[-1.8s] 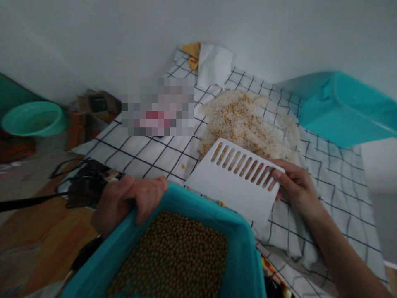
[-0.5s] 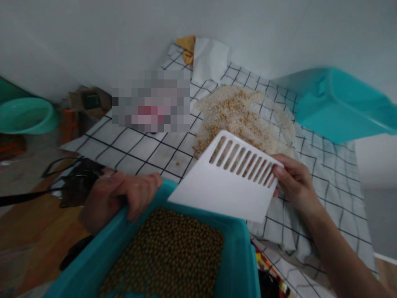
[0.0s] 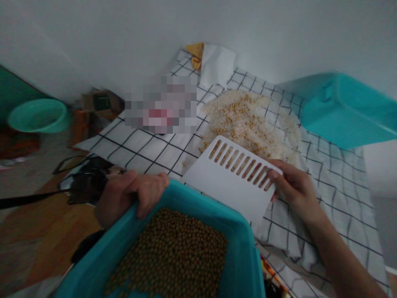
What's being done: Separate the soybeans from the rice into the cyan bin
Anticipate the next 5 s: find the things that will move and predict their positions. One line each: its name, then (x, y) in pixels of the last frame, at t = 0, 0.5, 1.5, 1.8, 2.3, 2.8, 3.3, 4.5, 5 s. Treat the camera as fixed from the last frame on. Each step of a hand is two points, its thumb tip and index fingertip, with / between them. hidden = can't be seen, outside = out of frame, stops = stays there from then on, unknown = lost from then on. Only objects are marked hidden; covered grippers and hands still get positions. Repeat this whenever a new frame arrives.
white slotted plastic scraper: (233, 178) (241, 170) (236, 177) (241, 172) (280, 146) (268, 149) (267, 144) (257, 163) (256, 156)
cyan bin holding soybeans: (169, 250) (168, 251) (169, 254) (170, 253) (172, 243) (180, 222) (174, 245) hidden (171, 248)
right hand: (267, 172)/(254, 169) (281, 168)/(271, 164) (275, 170)/(264, 168) (276, 166)/(268, 162) (319, 148)/(311, 145) (305, 149)/(294, 146) (310, 157)/(302, 151) (311, 166)/(303, 160) (296, 159)/(290, 153)

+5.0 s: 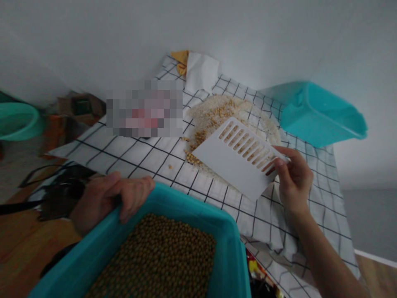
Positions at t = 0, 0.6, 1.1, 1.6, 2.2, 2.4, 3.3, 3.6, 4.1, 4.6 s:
white slotted plastic scraper: (239, 157) (248, 152) (248, 156) (244, 168) (234, 170) (231, 172) (226, 177) (232, 170) (225, 179) (240, 161)
cyan bin holding soybeans: (155, 253) (155, 245) (157, 238) (151, 243) (152, 248) (151, 250) (151, 254) (151, 253) (148, 254) (152, 253)
small batch of loose soybeans: (233, 184) (233, 184) (233, 184) (233, 184) (216, 194) (216, 197) (214, 204) (214, 196) (216, 207) (213, 196)
right hand: (274, 158)/(269, 153) (284, 153)/(280, 149) (281, 159)/(279, 153) (277, 171)/(277, 162) (268, 172)/(265, 165) (265, 172)/(262, 165) (261, 177)/(257, 169) (267, 171)/(264, 164) (261, 177)/(257, 169) (278, 163)/(276, 157)

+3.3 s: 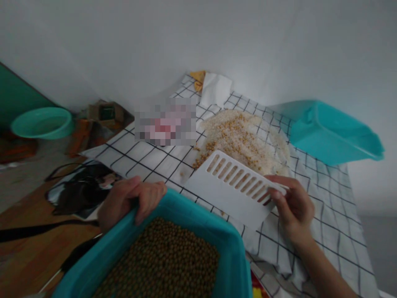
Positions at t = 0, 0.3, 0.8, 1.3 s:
white slotted plastic scraper: (234, 188) (241, 181) (233, 190) (249, 173)
right hand: (269, 191)/(265, 182) (277, 185)/(273, 178) (270, 191)/(266, 183) (288, 178)/(286, 172)

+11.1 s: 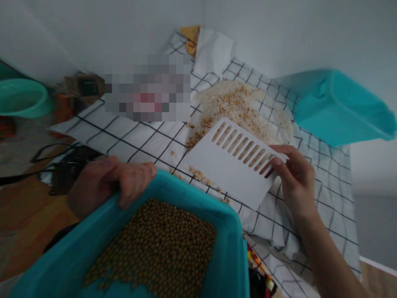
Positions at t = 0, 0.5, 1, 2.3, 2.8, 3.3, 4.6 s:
white slotted plastic scraper: (234, 161) (235, 161) (234, 161) (233, 162) (229, 168) (227, 167) (242, 168)
small batch of loose soybeans: (201, 177) (201, 177) (201, 178) (200, 178) (200, 188) stops

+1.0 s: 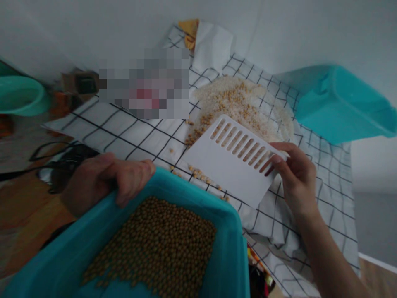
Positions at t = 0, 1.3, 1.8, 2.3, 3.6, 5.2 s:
white slotted plastic scraper: (233, 159) (233, 160) (228, 166) (226, 165) (241, 165) (249, 169)
small batch of loose soybeans: (200, 175) (199, 176) (199, 186) stops
right hand: (270, 156)/(266, 151) (271, 156)/(267, 151) (265, 160)/(261, 154) (265, 158)/(260, 152) (279, 155)/(271, 151) (291, 153)/(278, 150)

